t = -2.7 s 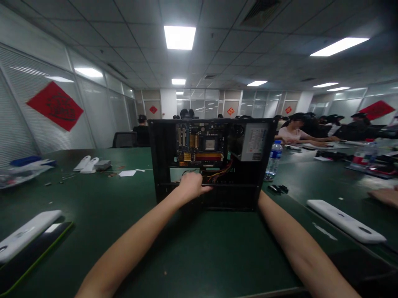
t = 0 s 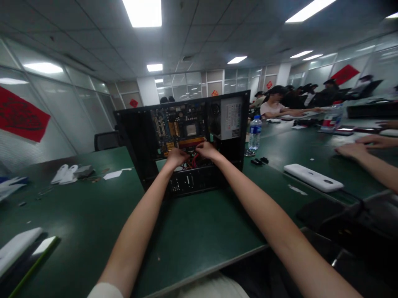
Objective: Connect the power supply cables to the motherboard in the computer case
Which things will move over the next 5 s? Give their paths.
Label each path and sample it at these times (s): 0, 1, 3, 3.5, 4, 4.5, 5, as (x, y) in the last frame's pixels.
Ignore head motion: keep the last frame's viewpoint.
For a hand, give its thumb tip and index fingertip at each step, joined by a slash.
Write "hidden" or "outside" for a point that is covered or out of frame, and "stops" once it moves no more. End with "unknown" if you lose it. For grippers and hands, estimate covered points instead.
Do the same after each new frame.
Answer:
multicolored power supply cable bundle: (192, 159) (195, 152) hidden (183, 161) (184, 160) stops
left hand: (188, 155)/(187, 159) (191, 152)/(188, 150) (174, 176)/(175, 169) (173, 157)/(174, 160) (180, 156)/(180, 156) (180, 155)/(178, 156) (179, 154)/(177, 154)

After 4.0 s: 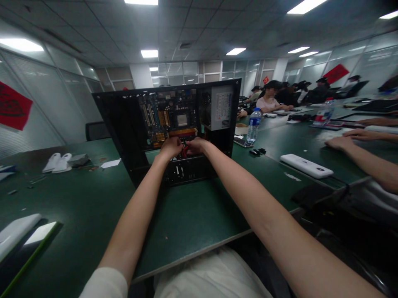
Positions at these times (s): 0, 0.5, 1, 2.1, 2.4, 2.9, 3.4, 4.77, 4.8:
multicolored power supply cable bundle: (185, 150) (185, 149) (187, 150) (181, 149) (182, 153) (180, 141) (187, 133) (201, 139) (201, 140)
left hand: (182, 145)/(181, 145) (181, 144)/(179, 146) (181, 143)/(179, 143) (178, 154)/(177, 149) (177, 160)/(174, 159) (165, 124)/(162, 124) (165, 121)/(164, 117) (167, 163)/(164, 161) (166, 164)/(164, 162)
right hand: (183, 142)/(185, 143) (190, 145)/(187, 146) (190, 146)/(189, 145) (184, 156)/(183, 158) (187, 160)/(191, 162) (179, 159)/(180, 159) (187, 150)/(189, 155) (213, 125)/(217, 133) (213, 125)/(217, 133)

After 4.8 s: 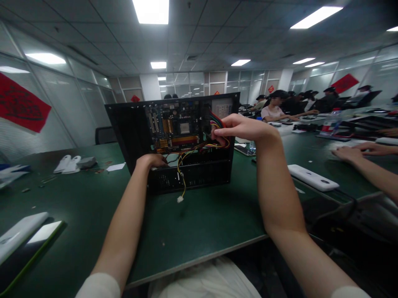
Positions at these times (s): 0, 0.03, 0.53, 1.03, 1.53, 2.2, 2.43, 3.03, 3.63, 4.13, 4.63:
multicolored power supply cable bundle: (202, 147) (202, 147) (199, 149) (189, 148) (196, 164) (191, 172) (188, 172) (179, 176) (181, 172) (179, 173) (175, 175)
left hand: (169, 168)/(166, 166) (168, 169)/(166, 167) (169, 166)/(171, 167) (173, 135)/(174, 130) (169, 169)/(167, 167) (189, 170)/(192, 168) (191, 155)/(190, 154) (193, 156)/(192, 161) (190, 153)/(192, 158) (186, 156)/(184, 161) (183, 157)/(183, 161)
right hand: (212, 134)/(217, 142) (212, 135)/(217, 142) (209, 138)/(215, 145) (213, 125)/(213, 133) (204, 127)/(211, 139) (186, 132)/(196, 138) (177, 127)/(184, 136) (186, 139)/(186, 146) (192, 144)/(193, 149) (190, 148)/(192, 152) (189, 150)/(191, 152)

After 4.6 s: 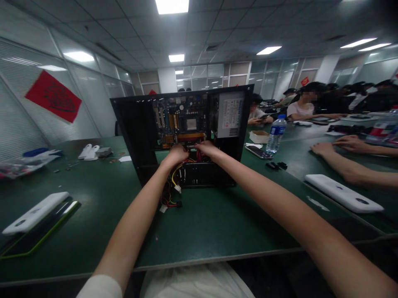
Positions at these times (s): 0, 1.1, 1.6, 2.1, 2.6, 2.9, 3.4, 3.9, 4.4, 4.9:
multicolored power supply cable bundle: (178, 171) (179, 170) (178, 168) (180, 167) (180, 167) (180, 168) (182, 167) (184, 167) stops
left hand: (188, 154)/(187, 157) (193, 151)/(191, 154) (186, 152)/(187, 154) (187, 152)/(186, 152) (188, 152)/(188, 152) (189, 151)/(188, 152) (188, 148)/(188, 151) (187, 148)/(186, 150) (190, 146)/(188, 145) (188, 144)/(190, 145)

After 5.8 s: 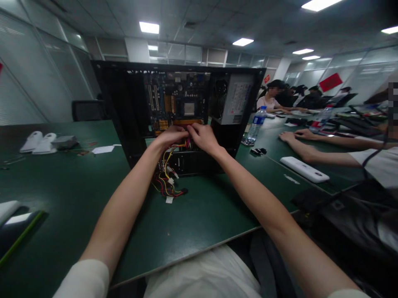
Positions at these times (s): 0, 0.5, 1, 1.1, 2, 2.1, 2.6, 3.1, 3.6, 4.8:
multicolored power supply cable bundle: (171, 159) (174, 156) (177, 172) (178, 173) (203, 171) (196, 169) (191, 157) (190, 154) (191, 154) (185, 158)
left hand: (189, 136)/(184, 139) (185, 133)/(182, 137) (161, 155)/(160, 150) (167, 158)/(168, 148) unknown
right hand: (188, 127)/(190, 136) (182, 124)/(182, 132) (194, 177)/(190, 173) (197, 174)/(190, 168) (209, 144)/(197, 142) (210, 141)/(200, 143) (211, 136)/(189, 118) (205, 140)/(201, 133) (200, 144)/(204, 126) (192, 137)/(197, 130)

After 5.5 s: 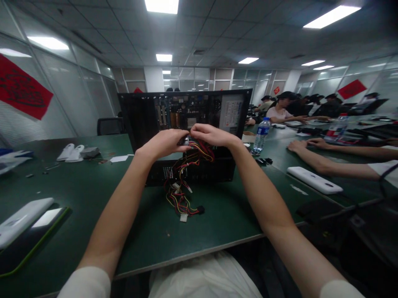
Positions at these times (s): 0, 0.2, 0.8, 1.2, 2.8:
multicolored power supply cable bundle: (187, 166) (186, 166) (186, 166) (182, 165) (228, 189)
left hand: (188, 149)/(189, 139) (186, 148)/(188, 138) (190, 139)/(191, 136) (190, 143)/(192, 151) (205, 140)/(205, 138)
right hand: (190, 136)/(191, 137) (193, 138)/(185, 133) (191, 137)/(186, 137) (190, 135)/(189, 136) (188, 144)/(184, 144)

